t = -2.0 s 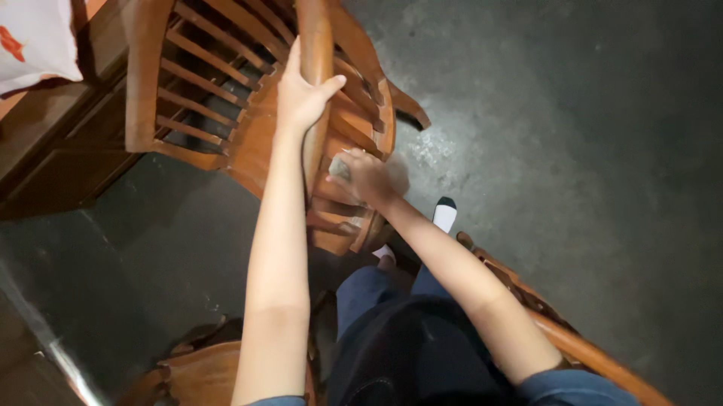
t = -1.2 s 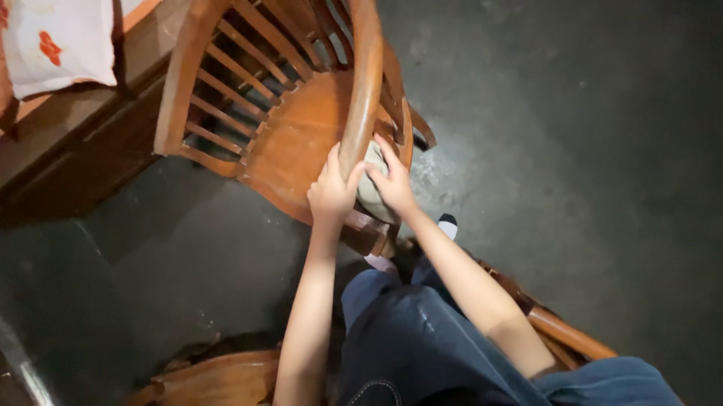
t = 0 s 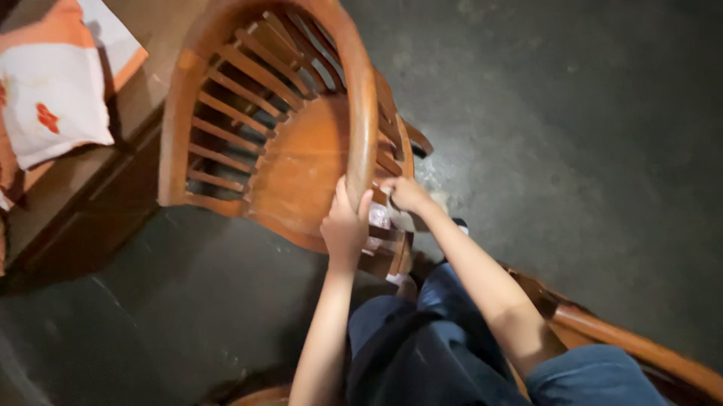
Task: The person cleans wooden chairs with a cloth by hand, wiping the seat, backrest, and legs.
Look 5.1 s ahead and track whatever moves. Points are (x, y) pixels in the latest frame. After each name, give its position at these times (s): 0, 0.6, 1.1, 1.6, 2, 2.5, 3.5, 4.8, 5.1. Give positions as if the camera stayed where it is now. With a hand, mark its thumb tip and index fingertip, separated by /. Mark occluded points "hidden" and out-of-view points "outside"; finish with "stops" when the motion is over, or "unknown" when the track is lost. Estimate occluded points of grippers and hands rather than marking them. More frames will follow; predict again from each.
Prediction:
pale beige cleaning cloth: (409, 212) (414, 214) (384, 231) (393, 219) (408, 220) (399, 226) (365, 231) (361, 237) (383, 234)
left hand: (371, 192)/(344, 173) (360, 183)/(337, 166) (370, 187)/(346, 169) (390, 186)/(359, 166) (394, 199)/(364, 163) (379, 203)/(355, 161) (353, 220)/(333, 173) (334, 214)/(323, 174) (336, 215)/(324, 168)
right hand: (392, 191)/(381, 188) (403, 203)/(397, 197) (392, 198)/(389, 193) (407, 188)/(406, 180) (405, 200)/(408, 186) (406, 205)/(409, 195) (363, 221)/(372, 208) (348, 227)/(342, 225) (374, 240)/(374, 230)

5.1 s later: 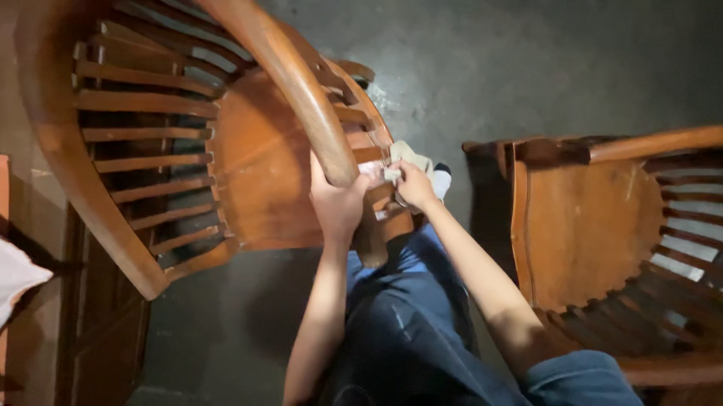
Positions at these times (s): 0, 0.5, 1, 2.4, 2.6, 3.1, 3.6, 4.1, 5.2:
pale beige cleaning cloth: (404, 166) (399, 189) (417, 196) (419, 204) (416, 216) (402, 126) (376, 74) (382, 89) (389, 127)
left hand: (364, 175)/(320, 134) (360, 164)/(317, 128) (363, 167)/(318, 129) (346, 165)/(312, 131) (338, 160)/(297, 125) (347, 112)/(275, 80) outside outside (296, 1)/outside
right hand: (399, 177)/(393, 167) (399, 167)/(390, 158) (399, 206)/(392, 197) (404, 198)/(400, 189) (417, 195)/(414, 188) (400, 106)/(405, 85) (368, 59)/(365, 47) (354, 74)/(373, 34) (368, 107)/(383, 113)

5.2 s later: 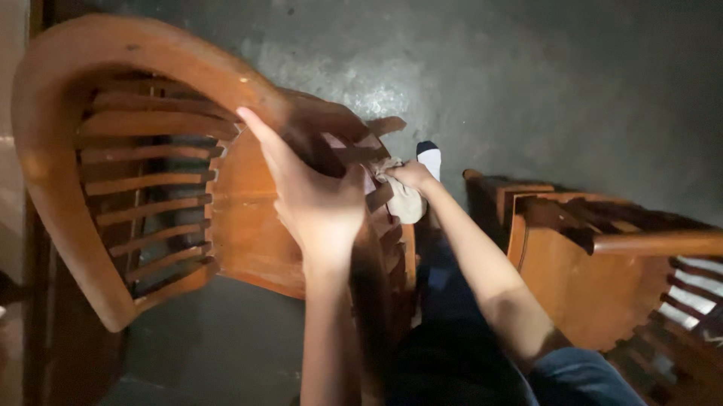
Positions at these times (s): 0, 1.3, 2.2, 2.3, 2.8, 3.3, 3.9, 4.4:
pale beige cleaning cloth: (403, 196) (412, 168) (431, 158) (437, 155) (444, 158) (456, 136) (406, 86) (410, 91)
left hand: (353, 171)/(235, 111) (406, 265)/(371, 241) (432, 228)/(350, 227) (430, 212)/(367, 219) (471, 163)/(459, 183) (405, 150)/(406, 139) (392, 153)/(396, 143) (391, 153)/(396, 141)
right hand: (384, 173)/(397, 177) (390, 144)/(402, 145) (404, 130)/(404, 131) (406, 129)/(404, 128) (408, 135)/(411, 136) (421, 122)/(417, 120) (413, 93)/(392, 91) (415, 94)/(399, 96)

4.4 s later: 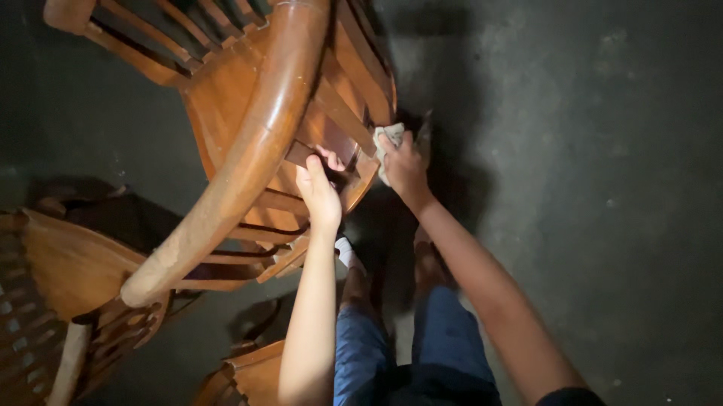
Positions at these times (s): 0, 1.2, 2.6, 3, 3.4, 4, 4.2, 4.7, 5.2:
pale beige cleaning cloth: (387, 148) (383, 155) (360, 157) (380, 212) (347, 212) (287, 201) (316, 197) (285, 175) (315, 171)
left hand: (311, 156)/(325, 156) (308, 154)/(321, 155) (302, 149)/(314, 147) (298, 142)/(310, 141) (296, 132)/(309, 127) (305, 139)/(314, 125) (282, 196)/(297, 170) (209, 153)/(199, 46) (221, 142)/(209, 43)
right hand: (387, 154)/(380, 140) (386, 149)/(380, 136) (355, 162)/(363, 158) (382, 188)/(376, 179) (349, 198)/(368, 163) (290, 148)/(318, 135) (291, 147)/(318, 133) (297, 143)/(325, 129) (314, 163)/(320, 156)

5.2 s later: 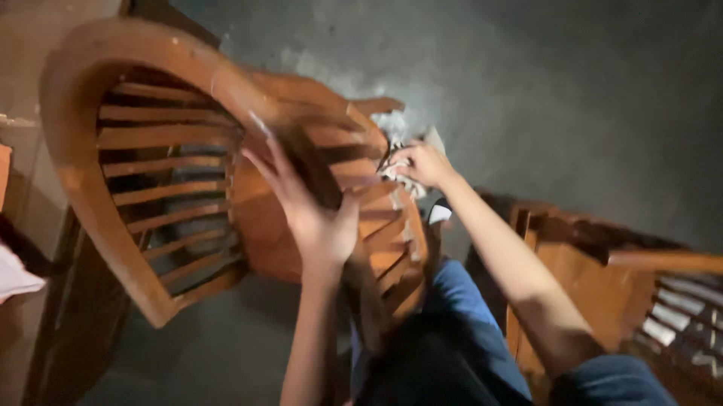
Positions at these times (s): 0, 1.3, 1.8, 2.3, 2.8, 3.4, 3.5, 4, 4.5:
pale beige cleaning cloth: (407, 167) (387, 161) (431, 180) (413, 168) (431, 196) (409, 182) (409, 188) (417, 185) (415, 186)
left hand: (347, 189)/(267, 139) (349, 188)/(345, 150) (352, 183)/(347, 148) (367, 184)/(363, 152) (356, 181)/(351, 141) (362, 176)/(356, 138) (361, 174)/(354, 140) (358, 177)/(356, 135) (359, 173)/(360, 134)
right hand: (398, 165)/(394, 156) (381, 161)/(399, 155) (426, 163)/(425, 158) (394, 163)/(407, 158) (421, 185)/(427, 171) (402, 183)/(413, 169) (405, 185)/(411, 167) (413, 181)/(423, 177) (409, 185)/(418, 166)

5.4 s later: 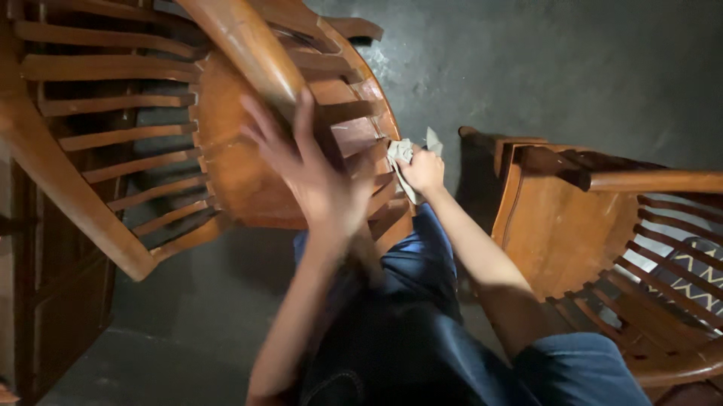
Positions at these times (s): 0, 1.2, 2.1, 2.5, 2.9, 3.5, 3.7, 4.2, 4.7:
pale beige cleaning cloth: (404, 161) (411, 147) (410, 169) (412, 172) (432, 195) (416, 195) (414, 194) (409, 207) (393, 193)
left hand: (359, 142)/(300, 97) (371, 184)/(358, 144) (364, 180)/(346, 147) (353, 182)/(341, 143) (351, 179)/(340, 144) (349, 181)/(340, 143) (346, 186)/(335, 145) (350, 183)/(339, 144) (434, 264)/(432, 246)
right hand: (397, 160)/(409, 147) (406, 150)/(415, 144) (403, 175)/(415, 166) (398, 175)/(413, 163) (423, 194)/(421, 175) (410, 193)/(415, 183) (408, 187)/(415, 183) (404, 206)/(407, 189) (392, 186)/(395, 174)

